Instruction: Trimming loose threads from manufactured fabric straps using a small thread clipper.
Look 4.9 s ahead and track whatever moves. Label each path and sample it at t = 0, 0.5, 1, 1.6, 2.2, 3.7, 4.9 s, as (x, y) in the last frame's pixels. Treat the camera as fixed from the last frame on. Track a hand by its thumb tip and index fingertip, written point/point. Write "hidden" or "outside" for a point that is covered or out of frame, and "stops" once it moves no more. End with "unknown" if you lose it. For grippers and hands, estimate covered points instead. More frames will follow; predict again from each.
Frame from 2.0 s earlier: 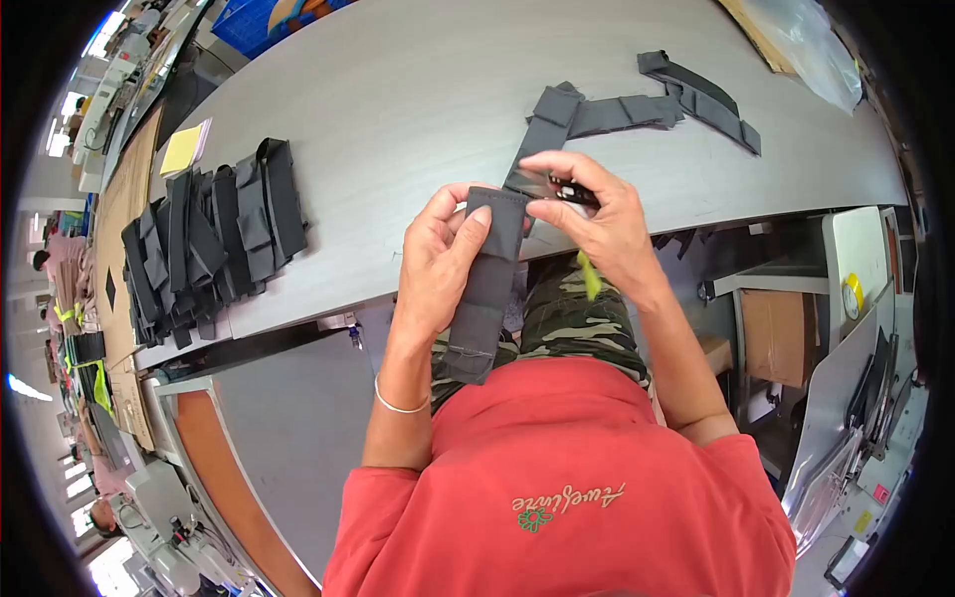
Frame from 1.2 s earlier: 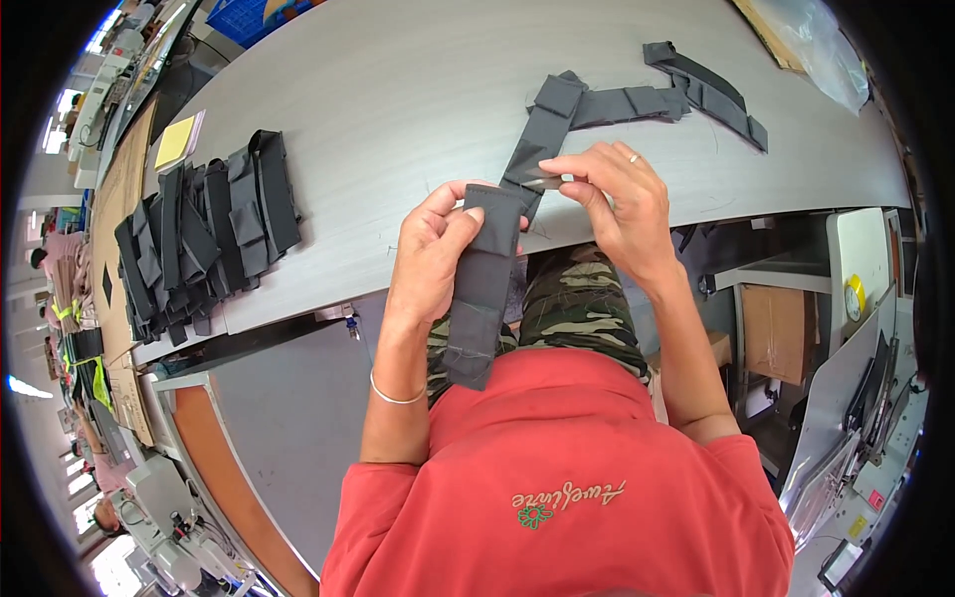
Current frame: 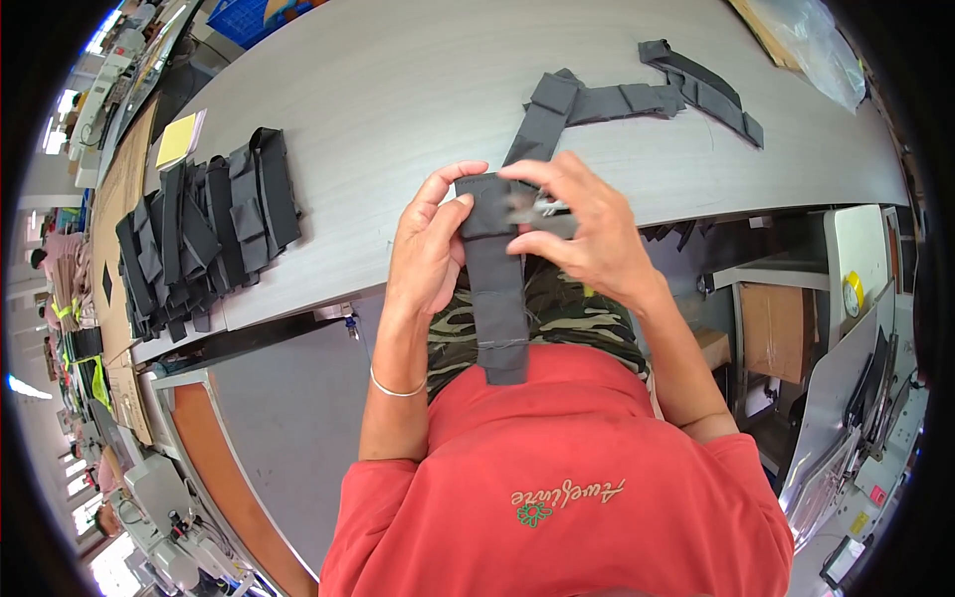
dark gray fabric strap: (497, 278) (528, 235) (505, 207) (486, 175) (443, 180) (424, 160) (439, 176)
thread clipper with yellow ribbon: (546, 212) (582, 140) (616, 200) (577, 219) (508, 260) (565, 192) (513, 182)
left hand: (464, 196)/(481, 165) (466, 184)/(536, 193) (485, 209)/(494, 158) (427, 162)/(455, 163) (442, 190)/(444, 190) (449, 180)/(428, 144) (481, 204)/(456, 155)
right hand: (522, 213)/(518, 187) (537, 144)/(536, 155) (569, 201)/(572, 194) (555, 219)/(530, 187) (514, 246)/(483, 220) (557, 203)/(547, 169) (517, 188)/(516, 173)

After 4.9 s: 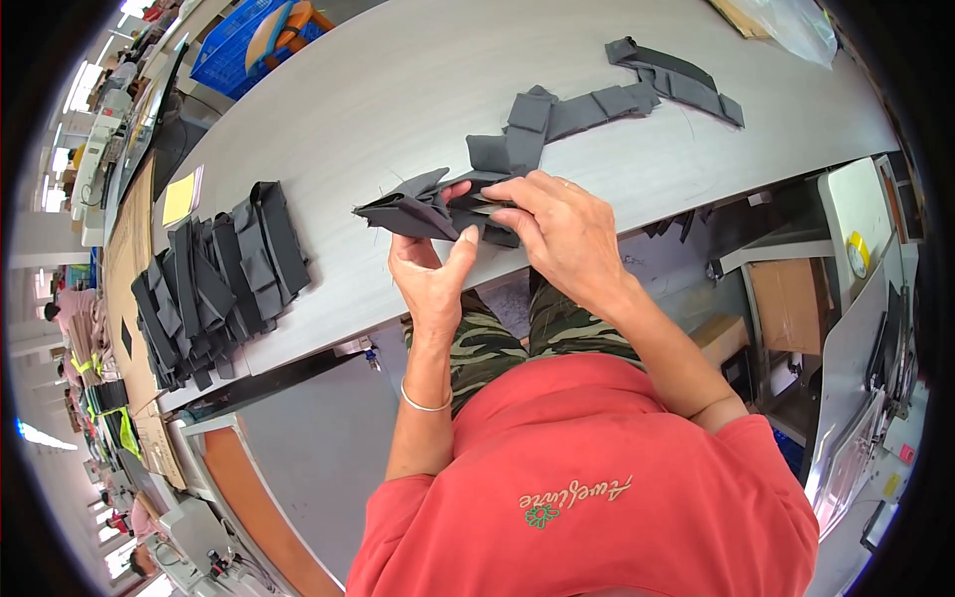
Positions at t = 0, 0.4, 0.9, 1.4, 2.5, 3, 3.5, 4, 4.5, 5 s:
dark gray fabric strap: (430, 212) (433, 215) (434, 216) (429, 212) (457, 228) (460, 230) (456, 232) (451, 231) (478, 241) (527, 206)
thread clipper with yellow ribbon: (500, 207) hidden hidden hidden (556, 160) (542, 173) (538, 177) (537, 169) (549, 162) (614, 131)
left hand: (473, 233)/(442, 190) (477, 238)/(447, 191) (471, 237)/(443, 195) (466, 239)/(444, 192) (452, 224)/(434, 212) (455, 227)/(435, 218) (449, 227)/(430, 220) (444, 226)/(417, 216) (472, 232)/(436, 185) (523, 192)/(504, 134)
right hand: (505, 213)/(501, 199) (499, 219)/(489, 207) (492, 215)/(483, 209) (483, 215)/(484, 209) (553, 170)/(554, 149) (538, 184)/(539, 160) (541, 186)/(539, 165) (533, 179)/(532, 161) (553, 166)/(538, 159) (597, 140)/(591, 106)

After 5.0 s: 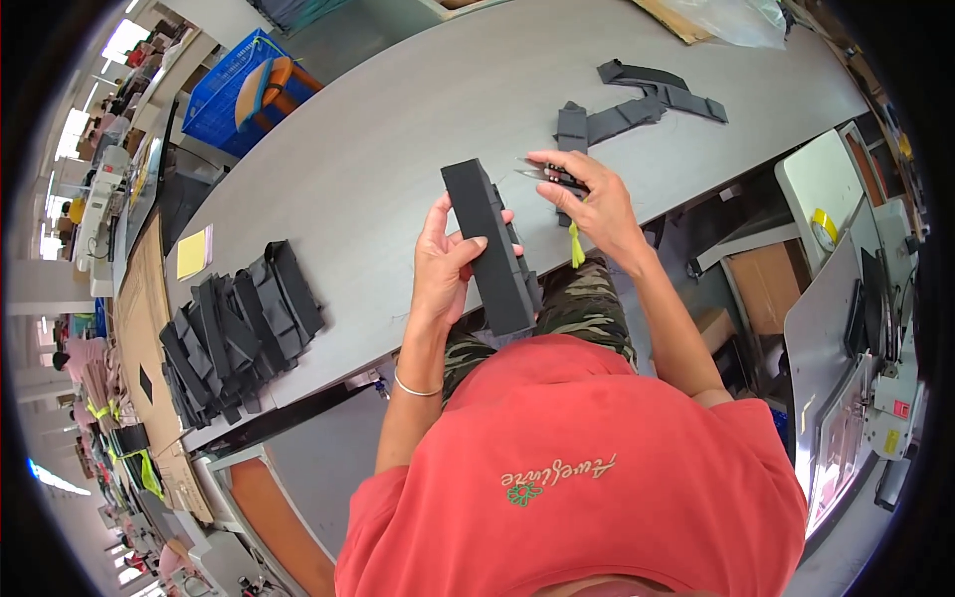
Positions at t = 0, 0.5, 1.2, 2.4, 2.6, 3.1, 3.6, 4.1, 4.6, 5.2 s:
dark gray fabric strap: (491, 249) (502, 261) (495, 278) (489, 237) (489, 239) (487, 240) (483, 246) (485, 250) (492, 242) (468, 244)
thread clipper with yellow ribbon: (555, 176) (504, 178) (507, 232) (509, 218) (496, 226) (509, 217) (525, 217) (527, 213) (536, 181) (522, 226)
left hand: (485, 239)/(467, 191) (492, 256)/(463, 187) (480, 258)/(491, 219) (494, 235)/(471, 181) (500, 237)/(479, 184) (493, 243)/(475, 190) (480, 248)/(467, 189) (478, 248)/(465, 192) (503, 275)/(469, 196) (453, 230)/(467, 243)
right hand: (541, 187)/(535, 158) (511, 181)/(499, 166) (507, 232)/(494, 217) (524, 219)/(513, 207) (511, 223)/(504, 214) (514, 223)/(512, 213) (526, 222)/(524, 213) (524, 224)/(519, 206) (502, 191)/(503, 184) (489, 234)/(486, 226)

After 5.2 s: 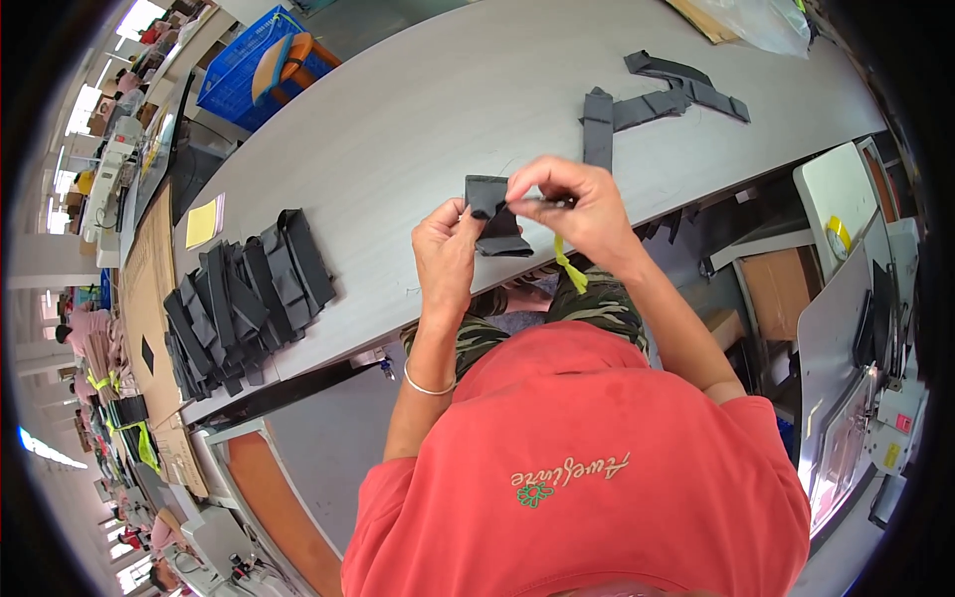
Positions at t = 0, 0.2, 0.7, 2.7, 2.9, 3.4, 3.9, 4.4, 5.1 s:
thread clipper with yellow ribbon: (549, 200) (543, 213) (531, 188) (526, 194) (528, 192) (567, 192) (564, 198) (558, 204) (540, 213)
left hand: (477, 202)/(490, 217) (466, 199)/(484, 211) (476, 204)/(486, 229) (464, 202)/(488, 216) (464, 203)/(489, 215) (480, 208)/(493, 197) (491, 229)/(483, 216) (497, 228)/(492, 213) (477, 229)/(451, 219)
right hand: (516, 207)/(513, 198) (525, 217)/(509, 206) (540, 196)/(524, 174) (543, 193)/(534, 186) (545, 193)/(535, 184) (530, 203)/(534, 203) (536, 209)/(531, 222) (531, 216)/(536, 225) (533, 224)/(526, 203)

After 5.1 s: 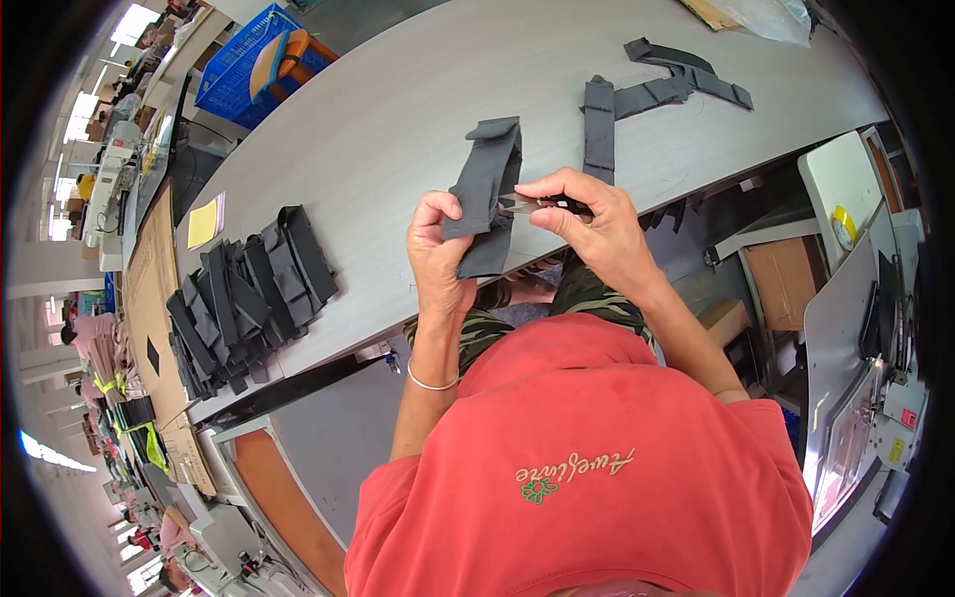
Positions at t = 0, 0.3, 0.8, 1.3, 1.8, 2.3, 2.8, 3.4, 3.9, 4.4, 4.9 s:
dark gray fabric strap: (485, 197) (480, 194) (470, 193) (472, 194) (457, 184) (459, 184) (460, 195) (486, 197) (451, 205) (468, 190) (458, 194)
thread clipper with yellow ribbon: (540, 204) (540, 203) (546, 213) (533, 218) (528, 214) (529, 224) (527, 215) (538, 191) (523, 248) (513, 249) (529, 200)
left hand: (476, 221)/(450, 212) (475, 222)/(449, 217) (473, 218)/(453, 213) (476, 219)/(464, 215) (472, 215)/(461, 214) (479, 219)/(470, 221) (473, 217)/(461, 218) (492, 225)/(481, 221) (456, 215)/(417, 204) (462, 223)/(457, 184) (475, 218)/(432, 187)
right hand: (533, 216)/(526, 194) (532, 214)/(528, 195) (537, 225)/(533, 206) (538, 223)/(534, 208) (532, 226)/(524, 203) (518, 231)/(495, 209) (532, 222)/(518, 200) (519, 200)/(510, 184) (517, 259)/(500, 246) (522, 250)/(503, 240) (526, 211)/(517, 191)

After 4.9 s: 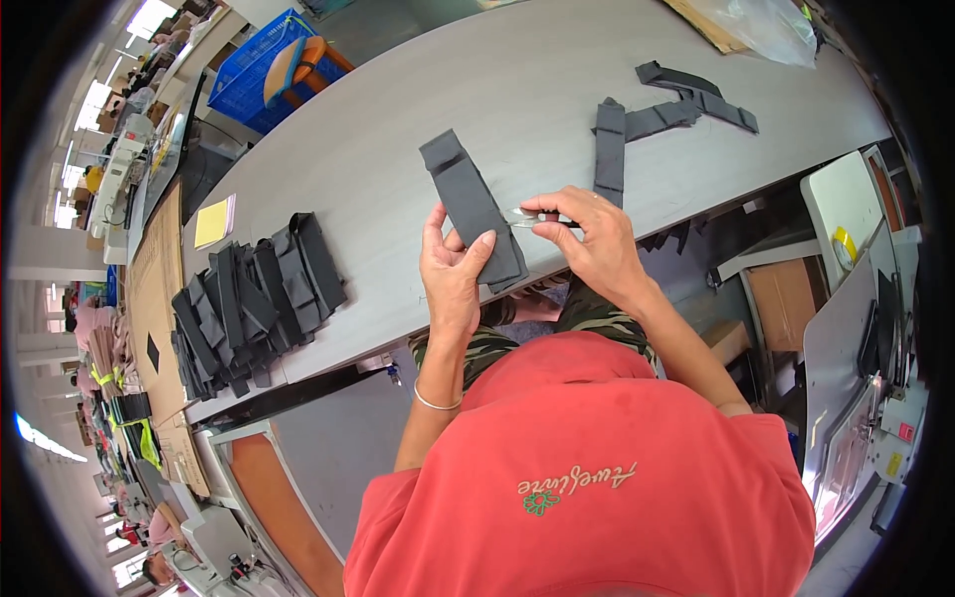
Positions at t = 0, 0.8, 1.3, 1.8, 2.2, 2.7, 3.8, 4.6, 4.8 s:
dark gray fabric strap: (473, 209) (489, 209) (496, 209) (513, 208) (513, 215) (543, 187) (522, 230) (534, 233) (533, 232)
thread clipper with yellow ribbon: (543, 218) (533, 209) (530, 212) (525, 223) (532, 210) (578, 209) (590, 219) (568, 233) (567, 233)
left hand: (489, 233)/(447, 200) (503, 233)/(475, 194) (512, 233)/(483, 190) (521, 238)/(503, 196) (520, 240)/(507, 204) (532, 244)/(525, 219) (516, 211)/(506, 194) (534, 211)/(516, 205) (535, 211)/(516, 206)
right hand: (540, 228)/(532, 209) (542, 215)/(541, 205) (542, 214)/(539, 204) (532, 224)/(528, 213) (540, 214)/(536, 201) (537, 214)/(545, 165) (573, 230)/(575, 211) (575, 235)/(577, 229) (574, 233)/(575, 227)

